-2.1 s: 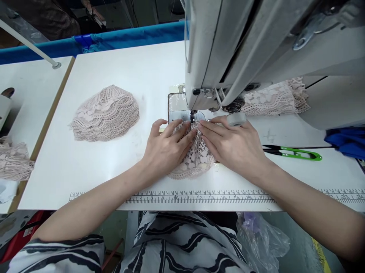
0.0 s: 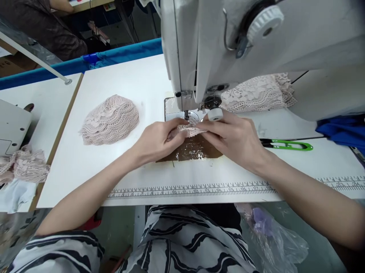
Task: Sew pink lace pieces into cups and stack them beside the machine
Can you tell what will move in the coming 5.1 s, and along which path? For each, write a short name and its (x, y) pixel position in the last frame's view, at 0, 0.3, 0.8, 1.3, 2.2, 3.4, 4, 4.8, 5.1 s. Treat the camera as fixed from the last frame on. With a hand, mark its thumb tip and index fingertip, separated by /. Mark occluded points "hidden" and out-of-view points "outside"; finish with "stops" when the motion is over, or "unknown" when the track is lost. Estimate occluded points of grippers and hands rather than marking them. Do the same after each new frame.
pink lace piece: (189, 131) (189, 124) (190, 135) (188, 135) (189, 127) (186, 128) (187, 125) (187, 128) (188, 125)
left hand: (179, 131)/(187, 128) (178, 128)/(176, 135) (185, 141)/(174, 150) (183, 148)/(192, 140) (183, 137)/(191, 130) (180, 131)/(189, 127) (183, 124)/(187, 132) (184, 144)/(192, 141) (183, 141)/(192, 137)
right hand: (205, 126)/(195, 127) (203, 115)/(191, 116) (205, 134)/(196, 138) (202, 141)/(195, 146) (203, 130)/(194, 133) (198, 123)/(190, 124) (195, 120)/(190, 120) (198, 136)/(192, 141) (197, 132)/(193, 137)

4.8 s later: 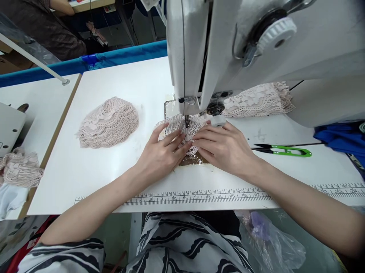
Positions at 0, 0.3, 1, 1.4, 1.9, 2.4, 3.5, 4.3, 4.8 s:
pink lace piece: (188, 133) (188, 129) (182, 123) (181, 121) (180, 119) (176, 116) (177, 136) (186, 151) (191, 150)
left hand: (185, 149)/(193, 146) (183, 145)/(193, 141) (185, 143)/(191, 135) (183, 145)/(192, 138) (181, 141)/(190, 135) (182, 137)/(189, 131) (178, 137)/(173, 139) (179, 137)/(188, 133) (184, 145)/(191, 135)
right hand: (199, 141)/(193, 146) (198, 137)/(194, 142) (194, 136)/(191, 134) (195, 139)/(192, 134) (194, 137)/(191, 130) (194, 134)/(191, 126) (196, 135)/(193, 135) (198, 138)/(195, 134) (201, 133)/(195, 128)

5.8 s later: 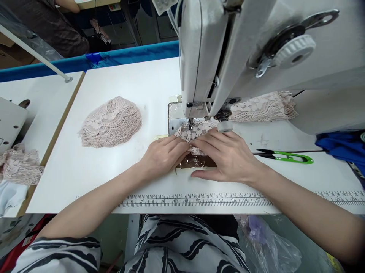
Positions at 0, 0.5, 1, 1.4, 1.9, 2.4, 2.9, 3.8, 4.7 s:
pink lace piece: (193, 140) (193, 147) (193, 146) (193, 143) (193, 141) (192, 137) (191, 130) (188, 126) (184, 116)
left hand: (188, 150)/(188, 150) (182, 150)/(192, 142) (181, 148)/(193, 140) (181, 145)/(193, 137) (181, 147)/(196, 141) (183, 148)/(195, 143) (183, 146)/(195, 143) (186, 149)/(193, 140) (189, 140)/(190, 127)
right hand: (191, 166)/(194, 145) (207, 149)/(195, 152) (208, 148)/(195, 151) (208, 144)/(194, 146) (208, 143)/(193, 144) (201, 146)/(192, 146) (201, 142)/(193, 141) (202, 143)/(194, 141) (209, 133)/(200, 129)

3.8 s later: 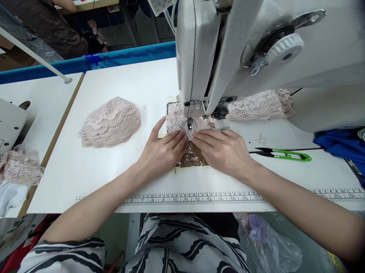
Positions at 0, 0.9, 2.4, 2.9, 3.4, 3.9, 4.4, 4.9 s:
pink lace piece: (187, 125) (183, 116) (180, 169) (185, 167) (189, 154) (188, 157) (184, 162) (179, 162)
left hand: (185, 148)/(192, 139) (188, 140)/(189, 127) (187, 154)/(177, 151) (189, 153)/(182, 149) (184, 143)/(172, 148) (183, 138)/(179, 134) (182, 153)/(186, 155) (191, 153)/(182, 151)
right hand: (201, 142)/(193, 140) (208, 132)/(199, 128) unknown

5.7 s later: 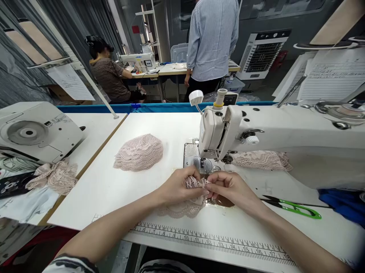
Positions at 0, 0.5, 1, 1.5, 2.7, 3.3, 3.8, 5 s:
pink lace piece: (189, 196) (192, 195) (192, 195) (194, 195) (196, 196) (196, 203) (198, 195) (197, 186)
left hand: (207, 190)/(199, 184) (204, 183)/(190, 188) (196, 181)/(200, 181) (199, 183)/(201, 182) (198, 187)/(209, 179) (201, 196)/(205, 197) (201, 184)/(204, 171) (205, 186)/(207, 172)
right hand: (203, 186)/(205, 186) (203, 183)/(205, 181) (208, 183)/(205, 181) (209, 185)/(206, 184) (213, 188)/(208, 192) (213, 196)/(208, 200) (208, 175)/(206, 177) (215, 176)/(206, 170)

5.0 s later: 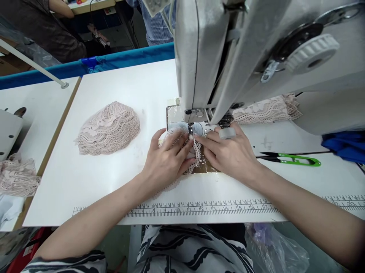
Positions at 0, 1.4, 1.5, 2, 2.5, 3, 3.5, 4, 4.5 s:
pink lace piece: (185, 158) (180, 146) (180, 144) (184, 141) (185, 140) (183, 141) (181, 144) (184, 138) (183, 138)
left hand: (194, 156)/(196, 140) (186, 169)/(186, 162) (178, 166)/(184, 162) (174, 151)/(177, 160) (168, 152)/(181, 150) (165, 150)/(179, 154) (182, 155)/(192, 141) (186, 143)/(189, 141) (191, 137)/(169, 150)
right hand: (206, 143)/(196, 137) (205, 147)/(194, 147) (204, 148)/(193, 148) (202, 147)/(193, 148) (201, 148)/(194, 151) (200, 149)/(193, 151) (201, 150)/(195, 152) (200, 136)/(196, 135) (198, 142)/(193, 139)

